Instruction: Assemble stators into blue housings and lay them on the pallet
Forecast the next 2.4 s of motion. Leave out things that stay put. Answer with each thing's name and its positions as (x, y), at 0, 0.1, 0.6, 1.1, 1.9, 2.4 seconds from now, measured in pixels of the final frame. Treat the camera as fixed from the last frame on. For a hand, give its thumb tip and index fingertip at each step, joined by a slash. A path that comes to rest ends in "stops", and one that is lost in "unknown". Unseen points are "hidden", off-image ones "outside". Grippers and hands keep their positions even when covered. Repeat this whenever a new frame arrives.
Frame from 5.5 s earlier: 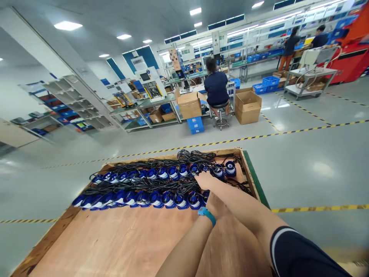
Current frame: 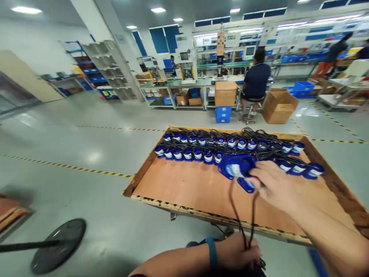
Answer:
pair of blue housings with black cables: (238, 169) (195, 163) (123, 164) (114, 155) (138, 160) (146, 163)
bunch of black power cables: (245, 231) (197, 208) (113, 188) (125, 175) (152, 136) (145, 153)
left hand: (264, 255)/(258, 266) (212, 214)/(216, 232) (119, 182)/(119, 193) (128, 154)/(120, 155) (138, 169)/(137, 157) (149, 170)/(151, 159)

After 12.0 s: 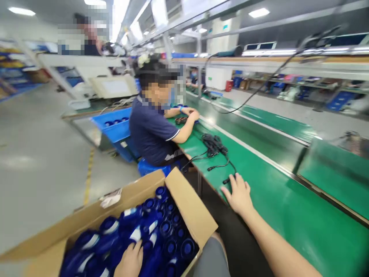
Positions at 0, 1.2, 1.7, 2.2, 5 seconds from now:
bunch of three blue housings: hidden hidden hidden (190, 192) (297, 185)
right hand: (226, 186)/(233, 175) (224, 170)/(226, 164) (231, 174)/(234, 168) (276, 196)/(276, 189) (360, 244)/(356, 239)

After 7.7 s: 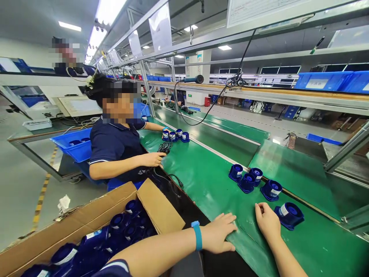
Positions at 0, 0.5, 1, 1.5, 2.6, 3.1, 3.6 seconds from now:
wired blue housings with exposed stator: (182, 135) (182, 135) (182, 135) (208, 152) (224, 165) (228, 168) (229, 169)
blue housing with black cable: (166, 133) (166, 133) (166, 133) (166, 133) (203, 148) (200, 152) (190, 156)
left hand: (237, 258)/(239, 233) (209, 234)/(215, 222) (193, 169)/(191, 164) (190, 162)/(189, 167) (204, 150)/(200, 150) (197, 146)/(195, 149) (186, 154)/(183, 158)
right hand: (255, 205)/(256, 209) (238, 200)/(238, 195) (228, 188)/(228, 180) (210, 161)/(211, 153) (218, 175)/(220, 176) (221, 176)/(222, 177) (221, 176)/(223, 177)

